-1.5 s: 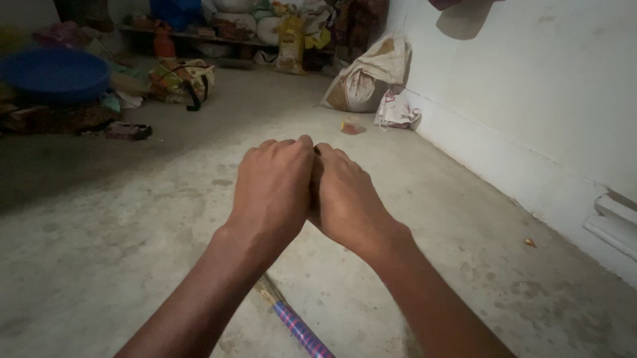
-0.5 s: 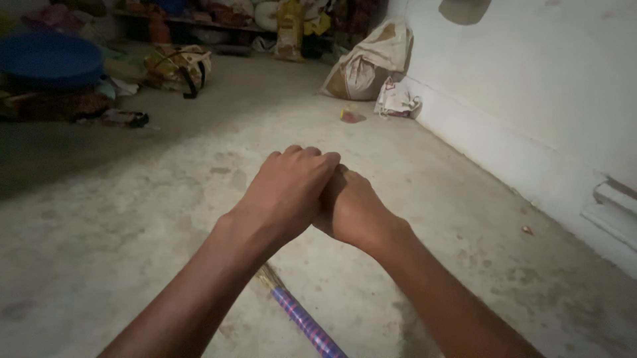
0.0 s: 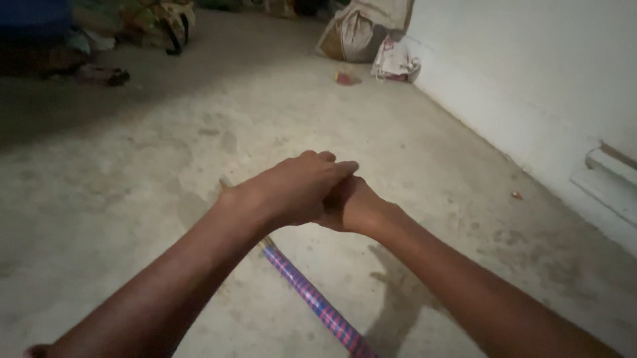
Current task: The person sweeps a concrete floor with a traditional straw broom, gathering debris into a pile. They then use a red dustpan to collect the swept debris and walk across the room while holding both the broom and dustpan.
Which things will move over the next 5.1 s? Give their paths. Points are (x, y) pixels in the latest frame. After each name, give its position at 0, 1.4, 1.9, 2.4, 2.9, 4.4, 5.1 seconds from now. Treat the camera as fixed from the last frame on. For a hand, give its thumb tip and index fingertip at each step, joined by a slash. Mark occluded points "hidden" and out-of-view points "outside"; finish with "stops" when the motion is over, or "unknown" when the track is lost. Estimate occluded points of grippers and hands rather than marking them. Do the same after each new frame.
straw broom with pink and blue handle: (288, 271) (288, 271) (288, 271) (318, 288) (331, 283) (338, 254) (387, 229)
left hand: (324, 206)/(344, 180) (331, 252)/(336, 239) (329, 277)/(335, 257) (322, 280)/(327, 262) (321, 279)/(323, 259) (325, 244)/(319, 200) (332, 219)/(329, 176)
right hand: (306, 209)/(305, 196) (339, 313)/(344, 288) (336, 333)/(345, 300) (337, 351)/(343, 311) (352, 333)/(358, 304) (367, 330)/(376, 317) (392, 287)/(399, 266)

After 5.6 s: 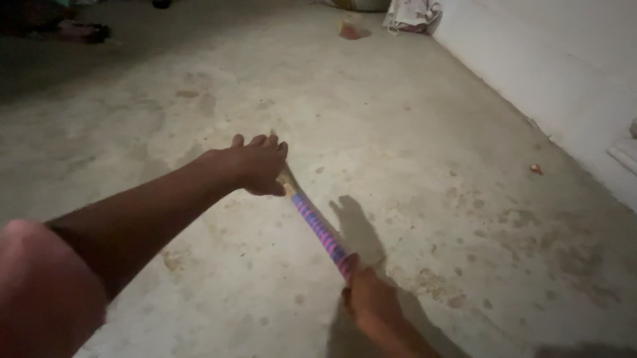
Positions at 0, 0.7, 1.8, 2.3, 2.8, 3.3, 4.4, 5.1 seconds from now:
straw broom with pink and blue handle: (314, 221) (294, 231) (301, 201) (336, 173) (330, 164) (285, 187) (369, 154) (295, 157)
left hand: (280, 195)/(282, 145) (285, 210)/(282, 162) (291, 182)/(281, 147) (297, 181)/(287, 144) (294, 179)/(282, 144) (286, 179)/(278, 149) (289, 181)/(284, 145) (285, 167)/(287, 133)
right hand: (349, 292)/(360, 275) (348, 309)/(351, 276) (352, 288)/(354, 253) (376, 253)/(386, 228) (366, 239)/(377, 212) (338, 266)/(339, 235) (392, 220)/(410, 201) (344, 232)/(352, 208)

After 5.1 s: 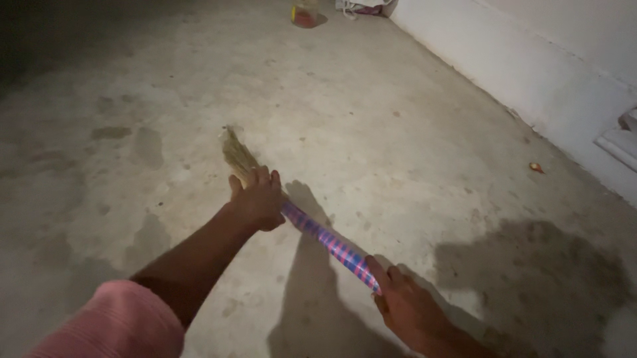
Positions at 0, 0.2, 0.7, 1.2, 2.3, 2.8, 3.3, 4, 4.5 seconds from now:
straw broom with pink and blue handle: (312, 228) (326, 211) (376, 186) (331, 198) (373, 169) (344, 182) (324, 195) (368, 143) (365, 143)
left hand: (280, 220)/(272, 172) (287, 222)/(281, 175) (300, 223)/(289, 177) (293, 216)/(281, 170) (306, 206)/(295, 158) (301, 195)/(296, 149) (294, 189)/(297, 138) (292, 196)/(283, 147) (299, 193)/(290, 141)
right hand: (376, 296)/(376, 260) (383, 279)/(381, 240) (401, 249)/(411, 223) (380, 267)/(381, 238) (401, 223)/(404, 203) (386, 242)/(386, 217) (380, 251)/(374, 222) (402, 201)/(408, 176) (401, 196)/(405, 172)

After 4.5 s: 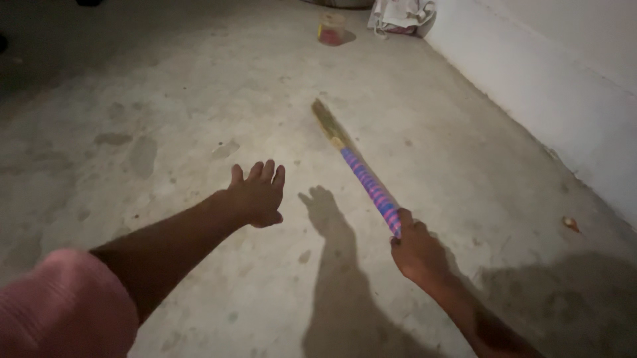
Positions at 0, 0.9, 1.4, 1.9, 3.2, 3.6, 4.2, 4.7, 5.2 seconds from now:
straw broom with pink and blue handle: (362, 175) (365, 170) (338, 184) (320, 202) (309, 179) (306, 184) (340, 159) (313, 170) (308, 177)
left hand: (279, 222)/(278, 166) (293, 203)/(285, 157) (285, 205)/(277, 162) (280, 204)/(274, 165) (282, 199)/(273, 160) (284, 188)/(272, 158) (273, 218)/(259, 178) stops
right hand: (395, 239)/(404, 212) (402, 224)/(406, 199) (386, 245)/(385, 217) (379, 258)/(374, 225) (355, 240)/(356, 212) (356, 236)/(355, 207) (374, 217)/(381, 195) (359, 229)/(359, 202) (361, 233)/(358, 202)

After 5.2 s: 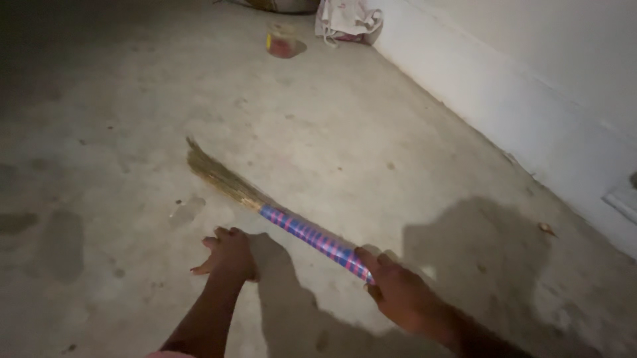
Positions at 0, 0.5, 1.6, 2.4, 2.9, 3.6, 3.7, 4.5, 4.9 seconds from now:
straw broom with pink and blue handle: (296, 227) (307, 196) (322, 184) (302, 204) (323, 166) (287, 188) (282, 196) (311, 155) (285, 163)
left hand: (258, 281)/(232, 230) (259, 278)/(231, 232) (257, 280)/(227, 218) (257, 279)/(224, 214) (256, 276)/(226, 213) (250, 265)/(227, 206) (250, 266)/(228, 206) (248, 267)/(229, 205) (250, 259)/(227, 203)
right hand: (371, 286)/(360, 249) (372, 257)/(368, 226) (374, 241)/(371, 215) (371, 252)/(360, 222) (366, 219)/(366, 202) (346, 236)/(341, 210) (345, 242)/(336, 214) (346, 204)/(352, 182) (332, 210)/(329, 187)

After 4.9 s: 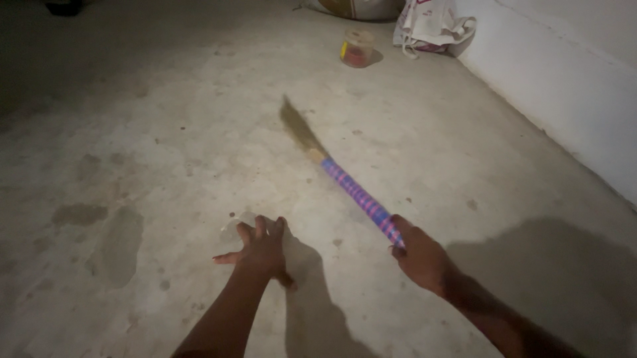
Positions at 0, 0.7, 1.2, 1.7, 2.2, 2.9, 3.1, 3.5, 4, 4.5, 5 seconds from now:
straw broom with pink and blue handle: (347, 184) (306, 214) (344, 171) (317, 183) (299, 206) (314, 180) (317, 178) (320, 172) (327, 166) (348, 162) (308, 193)
left hand: (296, 286)/(280, 219) (298, 267)/(272, 210) (299, 269)/(270, 207) (298, 267)/(268, 206) (295, 267)/(269, 209) (290, 273)/(270, 209) (291, 276)/(269, 210) (288, 281)/(266, 216) (288, 280)/(266, 215) (291, 283)/(265, 217) (291, 285)/(267, 216)
right hand: (394, 247)/(394, 219) (377, 271)/(369, 235) (382, 229)/(386, 205) (373, 245)/(371, 219) (371, 261)/(365, 229) (382, 237)/(376, 207) (381, 234)/(377, 202) (383, 229)/(380, 199) (389, 223)/(386, 193) (393, 219)/(395, 195) (373, 250)/(369, 220)

